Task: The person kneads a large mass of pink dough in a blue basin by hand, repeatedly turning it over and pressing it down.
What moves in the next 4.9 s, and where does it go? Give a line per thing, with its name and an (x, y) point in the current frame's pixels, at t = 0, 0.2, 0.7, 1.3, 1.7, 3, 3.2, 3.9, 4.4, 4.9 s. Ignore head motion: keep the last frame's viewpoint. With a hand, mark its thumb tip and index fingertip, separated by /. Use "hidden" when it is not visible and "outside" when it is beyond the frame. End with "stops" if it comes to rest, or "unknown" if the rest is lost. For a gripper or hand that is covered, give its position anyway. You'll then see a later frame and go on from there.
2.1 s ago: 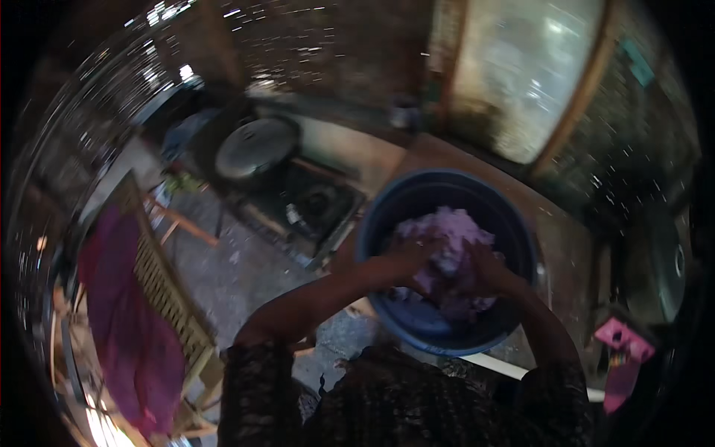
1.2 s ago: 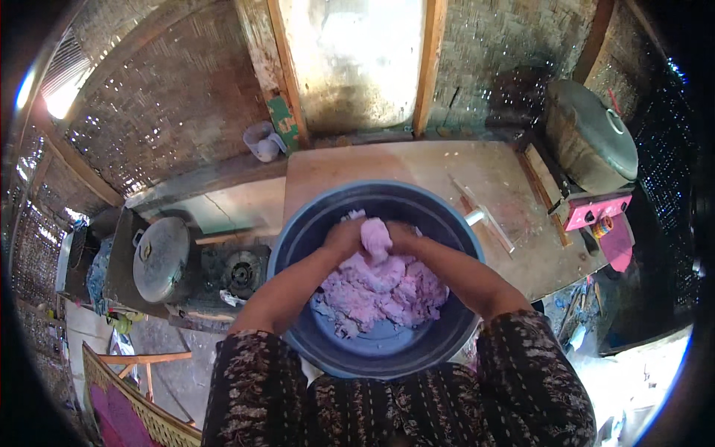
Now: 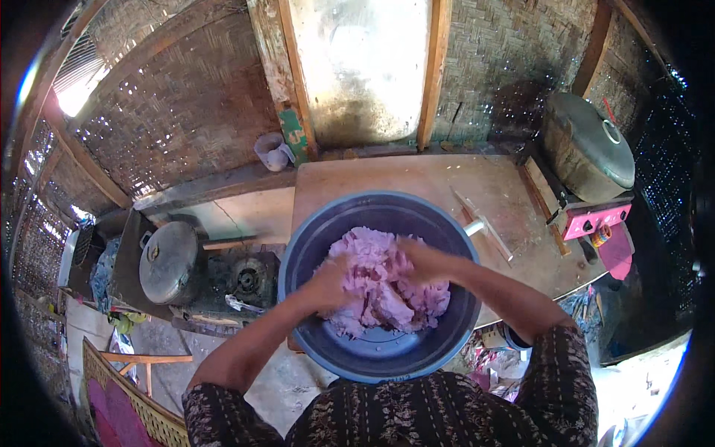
pink dough: (382, 282) (382, 283) (381, 287) (398, 298) (395, 292) (377, 278) (388, 280) (382, 284) (370, 292) (378, 298)
left hand: (361, 288)/(357, 251) (346, 239)/(346, 253) (356, 236)/(349, 257) (392, 306)/(400, 260) (392, 254)/(387, 242) (348, 270)/(363, 250) (381, 246)/(398, 224) (372, 242)/(381, 238) (385, 255)/(380, 253) (377, 309)/(380, 263)
right hand: (394, 271)/(389, 245) (357, 234)/(374, 248) (371, 294)/(377, 281) (426, 285)/(406, 262) (409, 253)/(410, 237) (397, 292)/(389, 256) (422, 279)/(424, 276) (391, 262)/(394, 237) (395, 335)/(377, 314) (408, 302)/(396, 258)

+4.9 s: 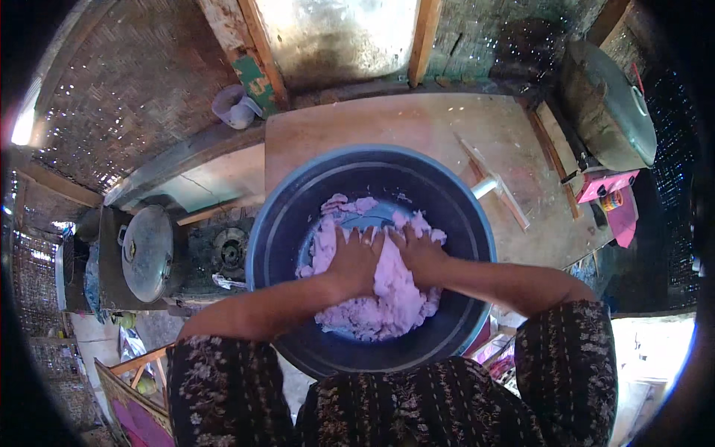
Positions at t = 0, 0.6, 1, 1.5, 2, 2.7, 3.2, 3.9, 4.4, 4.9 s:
pink dough: (378, 277) (370, 267) (375, 269) (365, 258) (373, 261) (383, 286) (379, 280) (374, 264) (368, 269) (375, 273)
left hand: (378, 290)/(377, 235) (364, 244)/(366, 206) (338, 299)/(343, 239) (329, 216)/(338, 204) (343, 213)/(333, 196) (378, 260)/(379, 229) (374, 272)/(368, 214) (342, 329)/(344, 279) (333, 252)/(310, 229) (333, 283)/(334, 237)
right hand: (413, 279)/(396, 228) (393, 254)/(390, 205) (373, 307)/(354, 269) (354, 246)/(353, 215) (346, 183)/(347, 196) (437, 323)/(392, 291) (402, 265)/(384, 224) (392, 313)/(375, 270) (339, 244)/(331, 215) (410, 274)/(413, 245)

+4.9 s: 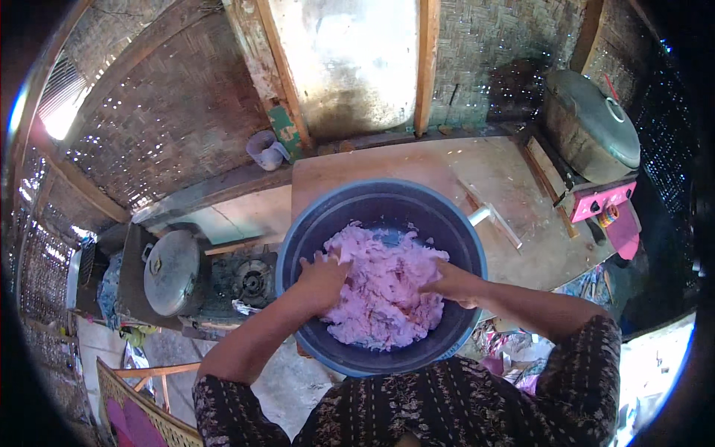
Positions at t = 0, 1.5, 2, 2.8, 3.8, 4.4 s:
pink dough: (383, 287) (391, 299) (380, 290) (372, 305) (373, 301) (391, 301)
left hand: (346, 296)/(350, 258) (391, 321)/(378, 265) (375, 252)/(368, 231) (377, 321)/(378, 291) (371, 316)/(379, 290) (364, 333)/(366, 297)
right hand: (412, 284)/(416, 265) (418, 294)/(396, 254) (391, 244)/(391, 229) (415, 299)/(401, 285) (334, 255)/(340, 249) (563, 296)/(559, 291)

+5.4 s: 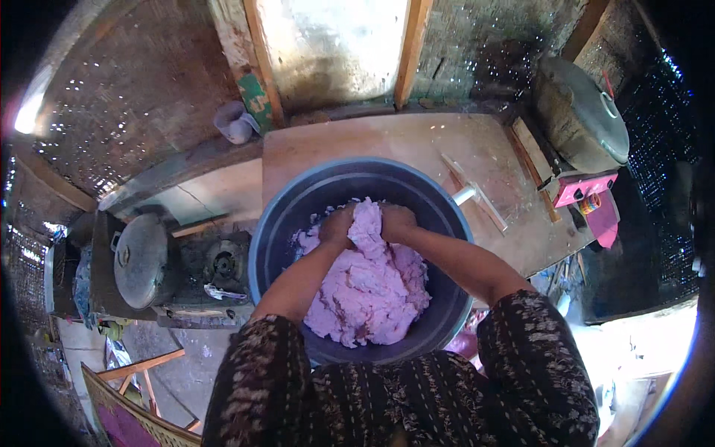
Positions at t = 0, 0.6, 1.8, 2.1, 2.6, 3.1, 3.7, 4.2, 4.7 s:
pink dough: (364, 279) (359, 274) (355, 289) (358, 299) (387, 290) (377, 288) (378, 300) (382, 308) (382, 323)
blue plastic basin: (361, 264) (361, 264) (358, 272) (362, 273) (372, 282) stops
left hand: (362, 229)/(355, 208) (351, 335)/(337, 283) (312, 214)/(305, 199) (312, 215)/(311, 204) (385, 313)/(378, 244) (362, 257)/(350, 219) (359, 355)/(352, 311) (356, 338)/(342, 296) (390, 272)/(372, 270)
right hand: (383, 236)/(381, 216) (366, 306)/(354, 274) (309, 227)/(312, 234) (296, 312)/(290, 296) (424, 310)/(404, 272) (378, 254)/(364, 227) (406, 337)/(381, 297) (413, 319)/(387, 297) (414, 291)/(402, 271)

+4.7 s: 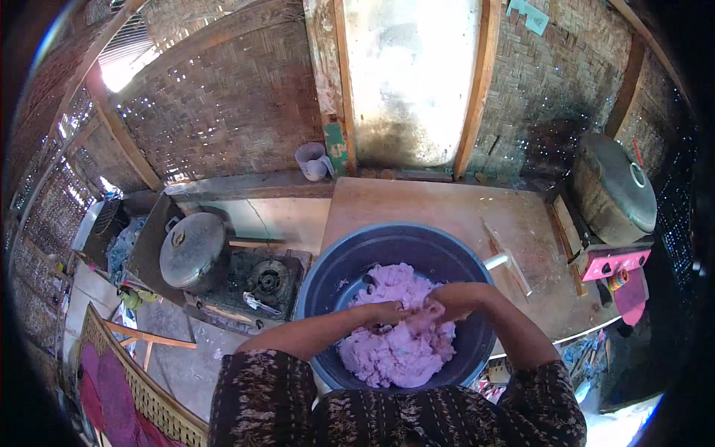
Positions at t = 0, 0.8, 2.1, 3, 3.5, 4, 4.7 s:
left hand: (419, 312)/(404, 311) (326, 271)/(364, 264) (361, 277)/(395, 250) (384, 311)/(414, 294) (382, 323)/(409, 308) (387, 322)/(416, 306) (388, 318)/(420, 311)
right hand: (436, 330)/(430, 313) (423, 306)/(429, 297) (429, 296)/(422, 285) (409, 327)/(398, 314) stops

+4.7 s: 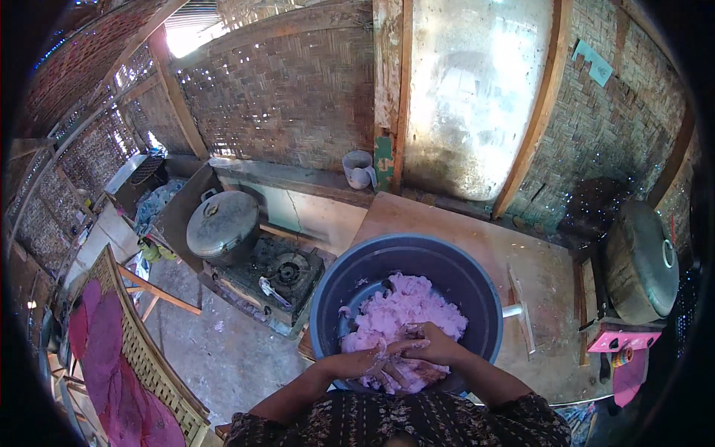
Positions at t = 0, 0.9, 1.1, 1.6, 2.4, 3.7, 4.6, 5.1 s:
blue plastic basin: (407, 320) (407, 320) (407, 320) (407, 320) (410, 326) (425, 345) (441, 376) (442, 378)
small ring: hidden hidden hidden hidden (353, 224) (336, 184) stops
left hand: (383, 343)/(418, 343) (360, 329)/(410, 336) (354, 326)/(405, 336) (401, 332)/(394, 331) (348, 227)/(348, 220) (332, 184)/(335, 185) (332, 186)/(327, 185) (330, 183)/(326, 181)
right hand: (401, 354)/(396, 344) (400, 354)/(394, 345) (402, 351)/(398, 341) (411, 337)/(412, 319) (435, 361)/(440, 353) (443, 399)/(437, 406) (456, 429)/(450, 432) (456, 435)/(448, 439)

